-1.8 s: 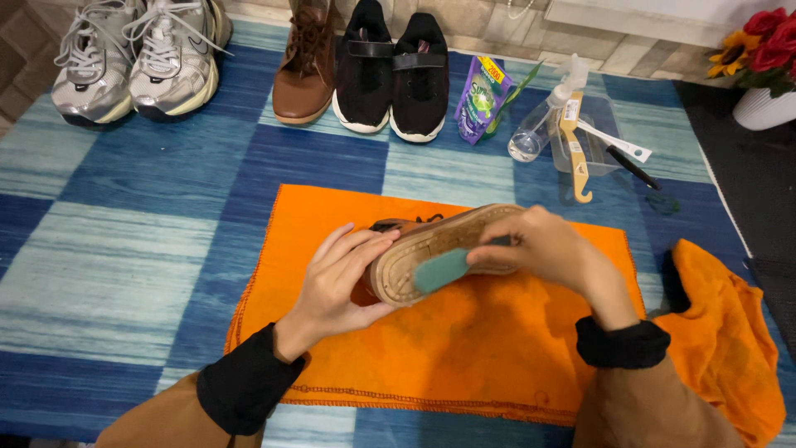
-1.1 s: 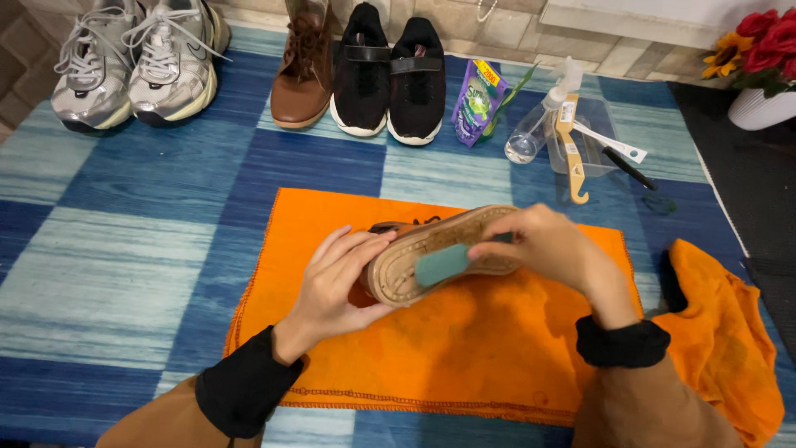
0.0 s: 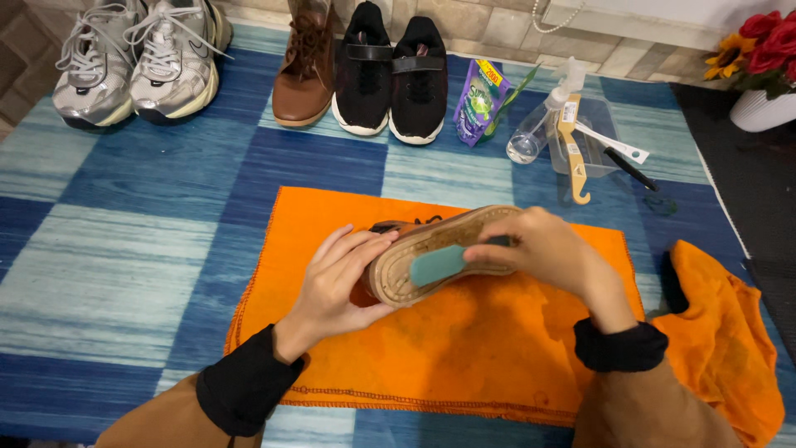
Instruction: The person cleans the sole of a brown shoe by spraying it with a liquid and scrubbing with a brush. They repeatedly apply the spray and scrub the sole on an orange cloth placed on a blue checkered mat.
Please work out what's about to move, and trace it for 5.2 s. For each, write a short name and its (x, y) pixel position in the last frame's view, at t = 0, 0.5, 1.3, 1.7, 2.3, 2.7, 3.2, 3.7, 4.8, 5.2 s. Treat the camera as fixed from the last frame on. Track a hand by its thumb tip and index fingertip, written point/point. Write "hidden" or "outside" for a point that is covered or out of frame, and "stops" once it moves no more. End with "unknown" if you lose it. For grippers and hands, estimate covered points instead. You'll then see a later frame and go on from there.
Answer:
teal scrub brush: (459, 258) (449, 254) (458, 246) (447, 269) (457, 261) (464, 262) (469, 266) (493, 251) (487, 265) (488, 271)
right hand: (468, 255)/(481, 257) (455, 255)/(464, 251) (464, 249)/(480, 247) (453, 273)/(461, 290) (460, 266)/(465, 283) (472, 266)/(474, 279) (475, 268)/(480, 281) (501, 257)/(496, 265) (493, 272)/(494, 285) (493, 274)/(497, 290)

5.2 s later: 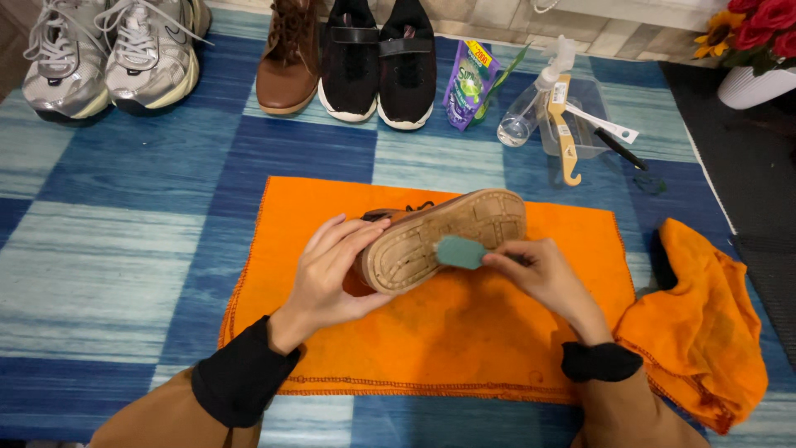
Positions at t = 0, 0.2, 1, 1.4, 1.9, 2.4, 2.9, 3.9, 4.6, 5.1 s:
teal scrub brush: (480, 256) (475, 264) (465, 260) (464, 246) (463, 243) (469, 249) (475, 233) (453, 262) (465, 258) (458, 266)
right hand: (485, 259)/(490, 275) (480, 266)/(483, 281) (470, 265)/(474, 278) (469, 251)/(477, 264) (474, 245)/(480, 253) (481, 250)/(485, 254) (482, 234)/(486, 240) (460, 264)/(471, 262) (474, 259)/(484, 259) (466, 267)/(476, 260)

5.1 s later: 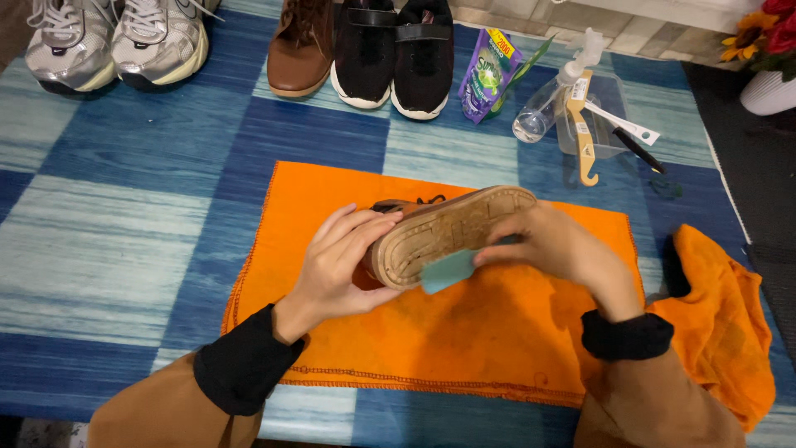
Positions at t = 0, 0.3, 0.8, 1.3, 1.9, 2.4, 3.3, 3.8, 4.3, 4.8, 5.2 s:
teal scrub brush: (469, 261) (476, 250) (491, 243) (481, 260) (489, 257) (492, 265) (509, 259) (507, 258) (489, 261) (514, 230) (517, 202)
right hand: (477, 263)/(488, 256) (483, 250)/(493, 252) (499, 243)/(504, 244) (487, 265)/(491, 278) (494, 259)/(504, 284) (494, 266)/(501, 287) (514, 262)/(515, 274) (512, 262)/(512, 272) (494, 266)/(498, 276) (527, 232)/(531, 243) (521, 207)/(531, 212)

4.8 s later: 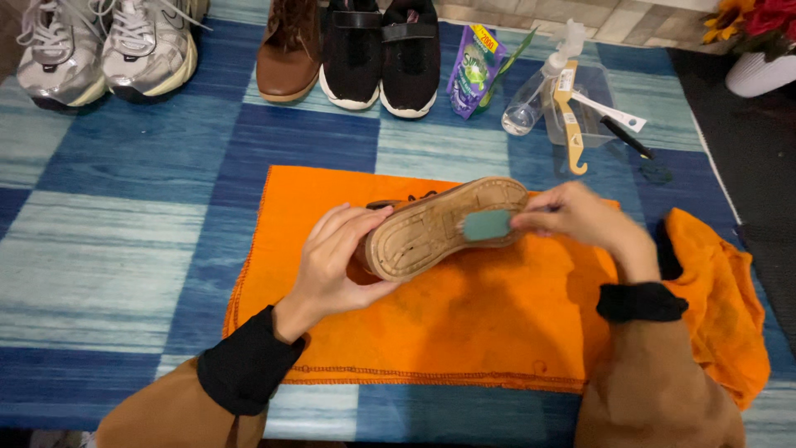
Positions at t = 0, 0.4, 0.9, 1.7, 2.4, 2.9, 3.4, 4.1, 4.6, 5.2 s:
teal scrub brush: (506, 221) (507, 194) (467, 212) (484, 203) (631, 128) (600, 131) (594, 146) hidden hidden (605, 129)
clear spray bottle: (535, 93) (535, 93) (535, 93) (535, 93) (535, 93) (535, 93) (535, 93) (539, 93) (570, 109) (565, 227)
left hand: (407, 274)/(386, 219) (406, 274)/(385, 215) (405, 274)/(384, 216) (408, 269)/(386, 212) (407, 291)/(390, 232) (406, 289)/(392, 234) (407, 290)/(390, 234) (406, 276)/(387, 216) stops
right hand: (519, 223)/(523, 234) (511, 199)/(521, 203) (475, 215)/(484, 217) (489, 208)/(499, 216) (647, 141)/(642, 132) (610, 130)/(602, 130) (602, 122)/(592, 126) (550, 66)/(599, 40) (590, 75)/(580, 81) (530, 166)/(500, 178)

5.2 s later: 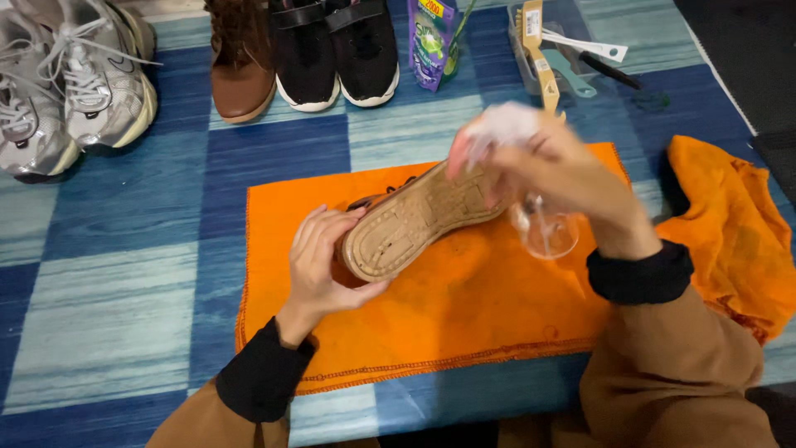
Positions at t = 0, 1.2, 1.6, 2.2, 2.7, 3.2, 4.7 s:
clear spray bottle: (535, 199) (448, 258) (488, 245) (519, 227) (524, 216) (530, 221) (596, 188)
right hand: (480, 146)/(455, 164) (402, 264)/(432, 271) (433, 244)/(461, 249) (442, 233)/(470, 231) (456, 212)/(480, 207) (454, 226)/(483, 215) (510, 193)/(536, 191)

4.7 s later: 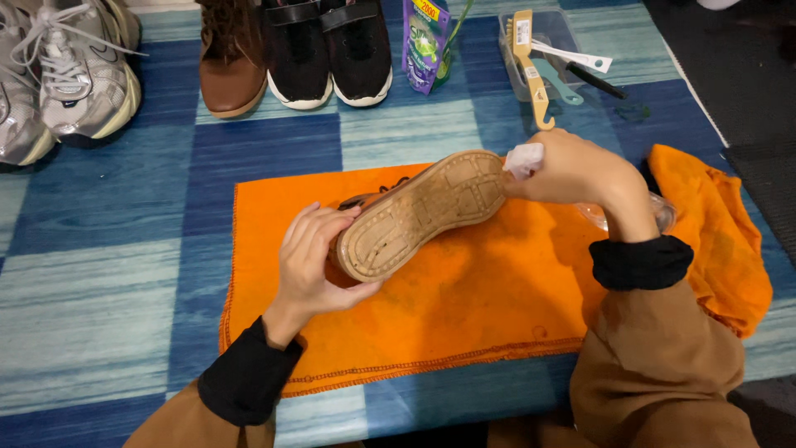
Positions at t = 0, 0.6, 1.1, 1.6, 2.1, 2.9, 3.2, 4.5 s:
teal scrub brush: (558, 83) (558, 83) (558, 83) hidden hidden (562, 83) (568, 79) (418, 255)
clear spray bottle: (585, 193) (589, 214) (586, 169) (510, 55) (503, 51) stops
right hand: (503, 196)/(527, 195) (528, 189)/(548, 194) (542, 105)/(542, 126) outside/(513, 1) outside (553, 89)/(577, 98) (572, 85)/(580, 89) (438, 256)/(440, 244)

